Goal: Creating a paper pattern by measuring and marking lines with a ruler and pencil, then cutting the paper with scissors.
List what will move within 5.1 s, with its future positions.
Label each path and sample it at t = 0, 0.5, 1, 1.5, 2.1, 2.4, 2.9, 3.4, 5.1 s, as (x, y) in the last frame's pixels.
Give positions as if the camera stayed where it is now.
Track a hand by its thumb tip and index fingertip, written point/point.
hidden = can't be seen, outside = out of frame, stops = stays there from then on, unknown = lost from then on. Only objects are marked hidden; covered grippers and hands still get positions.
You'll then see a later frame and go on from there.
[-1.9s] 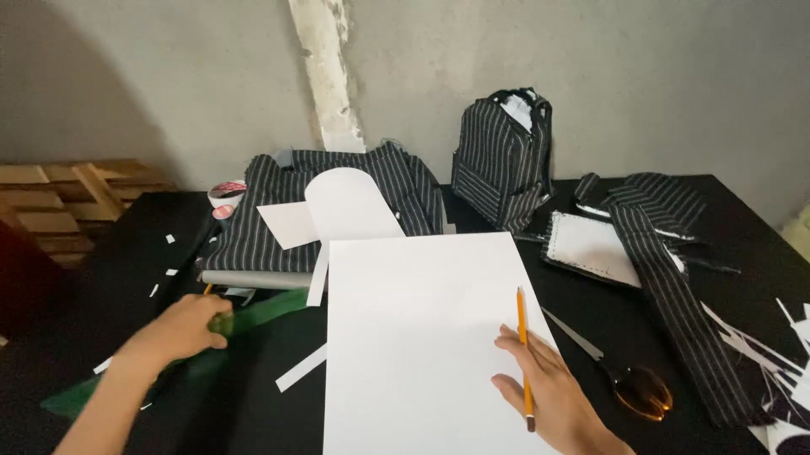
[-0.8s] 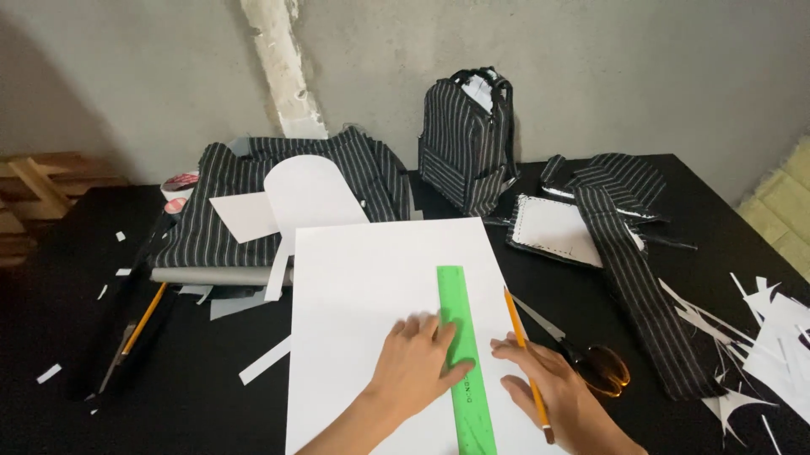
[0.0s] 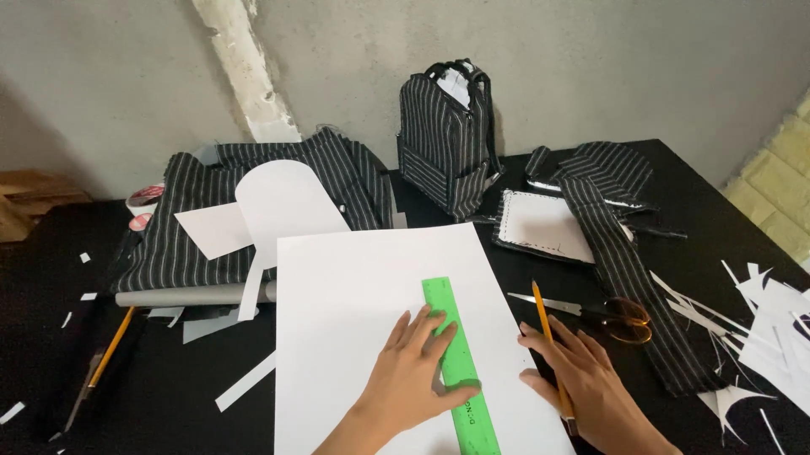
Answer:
green plastic ruler: (461, 377) (464, 378) (463, 381) (466, 377) (467, 378) (468, 382) (467, 380) (468, 382) (472, 389)
yellow pencil: (552, 354) (547, 356) (573, 363) (561, 368) (560, 365) (559, 366) (561, 365) (560, 365) outside
left hand: (477, 390)/(453, 327) (475, 397)/(456, 325) (475, 398)/(453, 327) (478, 412)/(455, 327) (478, 413)/(456, 327) (475, 417)/(456, 332) (476, 415)/(458, 325) (478, 414)/(450, 304) (481, 418)/(454, 308)
right hand: (524, 377)/(520, 341) (518, 384)/(512, 346) (552, 379)/(543, 368) (531, 388)/(524, 364) (534, 390)/(522, 362) (532, 391)/(524, 362) (531, 391)/(525, 362) (532, 392)/(525, 362) outside

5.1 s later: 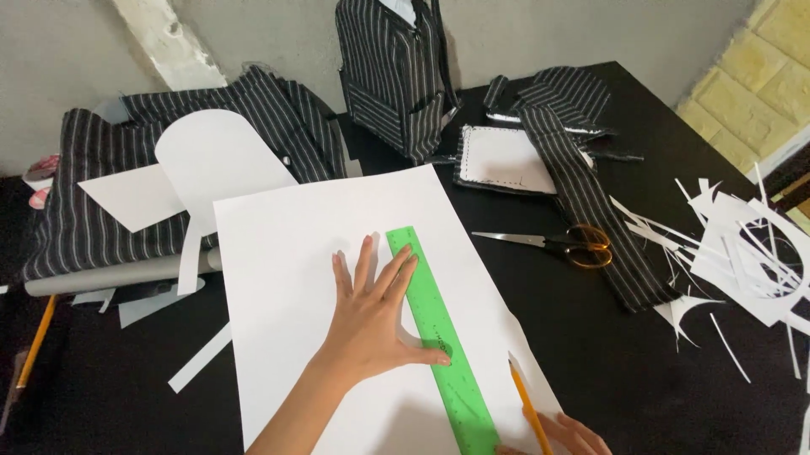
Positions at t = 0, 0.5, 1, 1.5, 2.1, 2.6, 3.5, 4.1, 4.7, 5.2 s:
yellow pencil: (537, 425) (562, 398) (558, 348) (519, 380) (515, 379) (688, 379) (568, 346) (553, 338) (553, 351) (561, 356)
right hand: (498, 454)/(512, 429) (534, 416)/(526, 392) (522, 377)/(515, 338) (492, 392)/(520, 366) (492, 411)/(485, 390) (674, 394)/(634, 383) (530, 360)/(535, 344) (509, 352)/(531, 339) (515, 393)/(521, 377) (518, 402)/(516, 345)

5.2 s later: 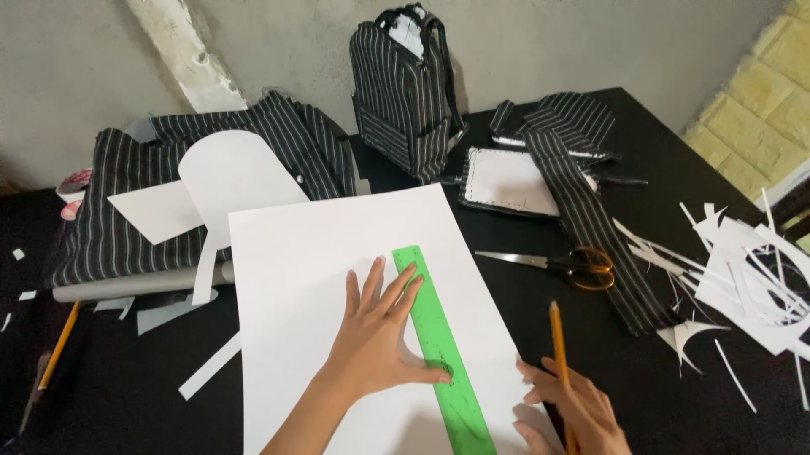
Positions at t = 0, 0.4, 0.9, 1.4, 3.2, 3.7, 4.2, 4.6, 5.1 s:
yellow pencil: (563, 377) (613, 426) (591, 426) (595, 432) hidden (633, 429) (722, 394) (558, 295) (494, 264)
right hand: (520, 422)/(518, 364) outside outside/(537, 423) outside unknown

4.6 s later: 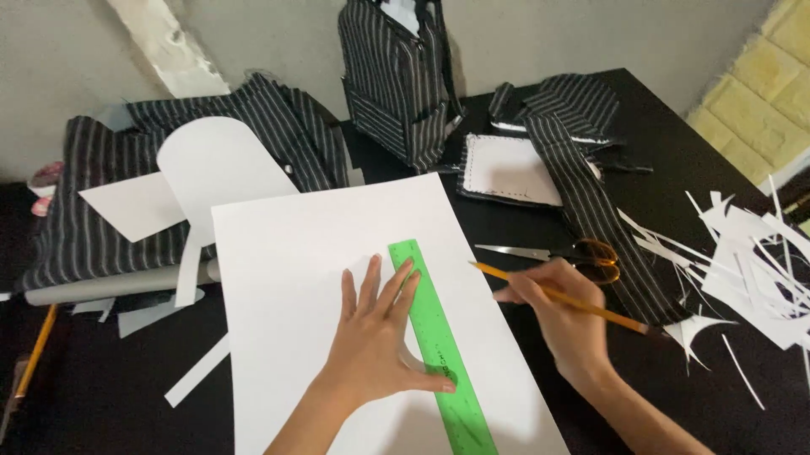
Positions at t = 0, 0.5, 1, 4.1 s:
green plastic ruler: (440, 350) (439, 347) (437, 346) (421, 372)
yellow pencil: (563, 298) (494, 264) (490, 268) (493, 403)
left hand: (454, 392)/(414, 274) (453, 392)/(413, 273) (452, 391)/(413, 271) (431, 415)/(415, 307)
right hand: (516, 281)/(523, 287) (455, 252)/(452, 269) (444, 266)/(453, 275) (439, 451)/(467, 391)

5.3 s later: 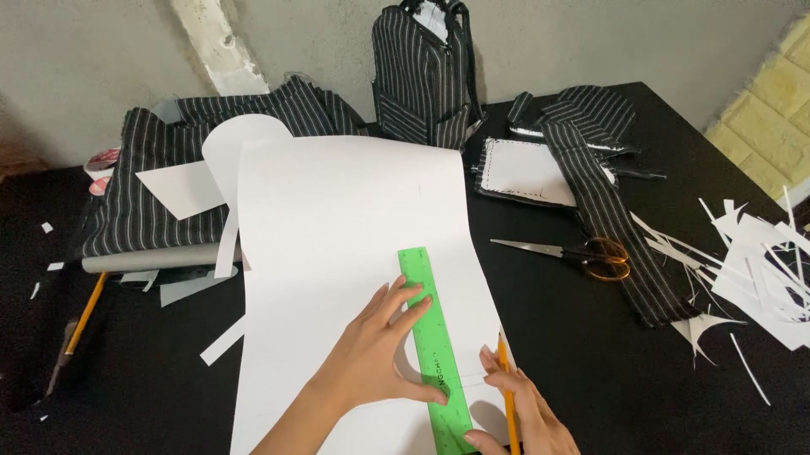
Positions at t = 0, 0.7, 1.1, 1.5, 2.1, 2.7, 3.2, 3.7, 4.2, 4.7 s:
green plastic ruler: (435, 350) (436, 352) (435, 351) (435, 351) (435, 351) (435, 352) (433, 352) (435, 355) (440, 358) (442, 371)
yellow pencil: (509, 398) (504, 397) (504, 399) (502, 399) (503, 400) (530, 406) (510, 416) (512, 440) (519, 392) (523, 363)
left hand: (445, 406)/(430, 302) (444, 406)/(430, 301) (444, 405)/(431, 303) (444, 404)/(431, 302) (445, 405)/(433, 302) (443, 405)/(429, 303) (443, 404)/(428, 303) (443, 404)/(427, 303) (447, 404)/(431, 304) (448, 417)/(438, 325)
right hand: (469, 432)/(484, 379) (455, 445)/(479, 383) (457, 446)/(477, 386) (460, 444)/(476, 381) (459, 443)/(478, 380) (520, 400)/(493, 379) (489, 403)/(477, 385) (505, 431)/(482, 428) unknown

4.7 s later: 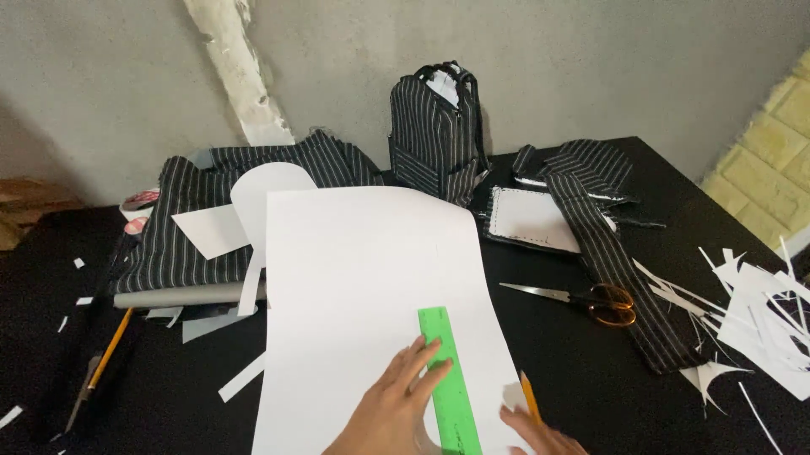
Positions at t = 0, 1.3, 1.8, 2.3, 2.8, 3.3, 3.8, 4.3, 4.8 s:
green plastic ruler: (454, 411) (442, 323) (453, 322) (458, 319) stops
yellow pencil: (533, 407) (521, 399) (521, 350) (523, 336) (527, 344) (529, 348) stops
large white paper sheet: (382, 339) (384, 338) (402, 330) stops
left hand: outside/(450, 363) (446, 326)/(430, 283) (458, 336)/(444, 279) (465, 334)/(450, 274) stops
right hand: outside/(494, 407) (507, 438)/(501, 403) (506, 398)/(497, 354) (496, 356)/(487, 320) (494, 355)/(492, 325) (495, 356)/(494, 324) stops

